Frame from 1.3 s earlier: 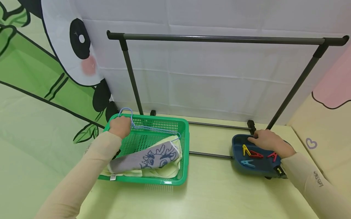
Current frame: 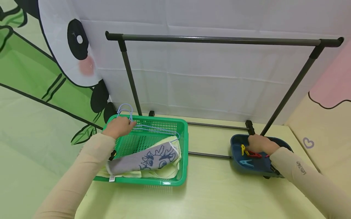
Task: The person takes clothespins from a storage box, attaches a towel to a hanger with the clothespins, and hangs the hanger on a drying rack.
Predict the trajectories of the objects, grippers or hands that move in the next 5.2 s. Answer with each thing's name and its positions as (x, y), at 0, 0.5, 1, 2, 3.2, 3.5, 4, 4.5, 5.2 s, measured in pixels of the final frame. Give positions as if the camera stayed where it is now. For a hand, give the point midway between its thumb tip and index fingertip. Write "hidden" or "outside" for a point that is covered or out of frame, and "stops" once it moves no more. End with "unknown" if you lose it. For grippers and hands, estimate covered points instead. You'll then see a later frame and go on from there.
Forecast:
light blue wire hanger: (137, 125) (137, 125) (139, 124) (140, 123) (137, 113) (137, 109) (139, 105) (141, 102) (144, 101)
gray cartoon towel: (148, 159) (148, 159) (148, 159) (148, 158) (146, 153) (146, 150) (148, 147) stops
yellow clothespin: (243, 150) (243, 150) (243, 150) (240, 150) (241, 147) (242, 146) (245, 146) (243, 144) (234, 139)
left hand: (127, 127) (127, 126) (129, 126) (129, 124) (126, 112) (126, 108) (129, 103) (132, 101) (136, 101)
right hand: (242, 150) (239, 151) (239, 152) (238, 153) (238, 149) (238, 146) (239, 146) (238, 143) (229, 138)

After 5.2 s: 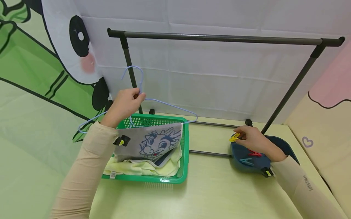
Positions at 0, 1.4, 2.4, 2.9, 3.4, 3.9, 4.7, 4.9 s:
light blue wire hanger: (146, 99) (150, 99) (152, 100) (152, 100) stops
yellow clothespin: (235, 137) (217, 135) (207, 135) (200, 131) (194, 128) (190, 124) (181, 124) (181, 125)
left hand: (138, 99) (141, 99) (143, 99) (144, 100) (146, 100) (146, 100) (145, 101) (148, 101)
right hand: (229, 136) (211, 136) (202, 134) (194, 131) (190, 129) (187, 126) (177, 124) (177, 125)

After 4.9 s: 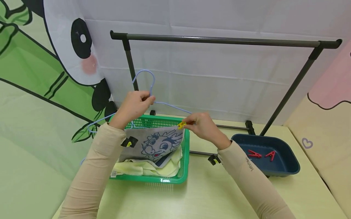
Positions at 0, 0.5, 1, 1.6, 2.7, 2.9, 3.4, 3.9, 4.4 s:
light blue wire hanger: (156, 102) (150, 106) (150, 106) (153, 104) (153, 98) (151, 96) (145, 96) (144, 92) (143, 89)
gray cartoon towel: (152, 145) (145, 150) (145, 150) (150, 147) (154, 142) (153, 141) (147, 142) (148, 140) (146, 139)
yellow clothespin: (182, 125) (178, 131) (178, 132) (182, 127) (184, 117) (182, 116) (178, 115) (178, 112) (179, 109)
left hand: (149, 102) (143, 105) (143, 105) (144, 106) (146, 98) (144, 97) (137, 97) (135, 94) (134, 90)
right hand: (178, 125) (173, 131) (174, 132) (177, 127) (186, 119) (191, 122) (205, 129) (221, 132) (232, 144)

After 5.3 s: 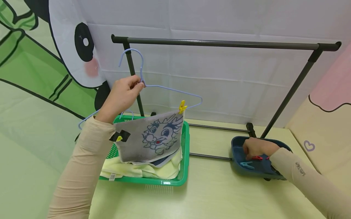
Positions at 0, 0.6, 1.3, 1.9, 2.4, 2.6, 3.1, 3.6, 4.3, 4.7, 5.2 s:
light blue wire hanger: (147, 86) (149, 92) (149, 98) (152, 101) (153, 101) (153, 98) (153, 91) (160, 96) (164, 99) stops
gray cartoon towel: (151, 137) (154, 139) (152, 141) (155, 142) (156, 141) (157, 141) (161, 137) (167, 142) (170, 140) stops
yellow clothespin: (183, 107) (182, 106) (179, 108) (182, 109) (183, 109) (185, 107) (188, 101) (195, 105) (198, 106) stops
light blue clothespin: (247, 165) (247, 165) (244, 169) (243, 166) (241, 157) (239, 154) (237, 150) (228, 144) (217, 140) (210, 139) (205, 140)
left hand: (140, 86) (143, 92) (144, 98) (147, 102) (148, 103) (147, 100) (145, 95) (153, 99) (159, 101) stops
right hand: (240, 158) (242, 163) (242, 170) (244, 166) (240, 158) (237, 155) (234, 150) (225, 143) (213, 140) (207, 139) (201, 141)

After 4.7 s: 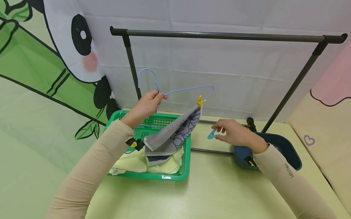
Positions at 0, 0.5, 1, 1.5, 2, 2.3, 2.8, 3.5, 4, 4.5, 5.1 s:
light blue wire hanger: (165, 94) (167, 95) (166, 95) (169, 96) (170, 96) (170, 97) (170, 97) (172, 98) stops
gray cartoon towel: (172, 136) (171, 135) (171, 135) (172, 137) (170, 136) (170, 136) (168, 138) (166, 142) (164, 144) (165, 145) (163, 146)
light blue clothespin: (212, 134) (207, 135) (200, 135) (194, 136) (189, 137) (186, 138) (179, 138) (172, 137) (167, 137) (163, 138) (162, 141)
left hand: (161, 96) (162, 96) (162, 97) (164, 98) (165, 98) (166, 97) (166, 97) (168, 99) stops
right hand: (208, 134) (203, 136) (196, 136) (190, 136) (186, 137) (182, 138) (176, 139) (170, 139) (166, 137) (162, 139) (159, 141)

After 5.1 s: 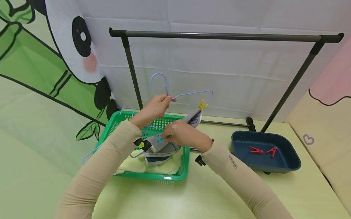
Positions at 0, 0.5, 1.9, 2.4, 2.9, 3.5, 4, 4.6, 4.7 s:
gray cartoon towel: (162, 146) (161, 147) (163, 146) (165, 142) (167, 138) stops
yellow clothespin: (202, 105) (203, 106) (204, 106) (204, 107) (203, 105) (202, 111) (202, 114) stops
light blue clothespin: (161, 141) (160, 141) (159, 139) (158, 139) (154, 135) (149, 131) (147, 128) stops
left hand: (169, 99) (169, 100) (170, 100) (170, 100) (169, 102) (168, 101) (166, 105) (163, 104) (164, 103)
right hand: (158, 140) (157, 142) (157, 138) (167, 132) (183, 121) (198, 105) (199, 101) (200, 107) (201, 107)

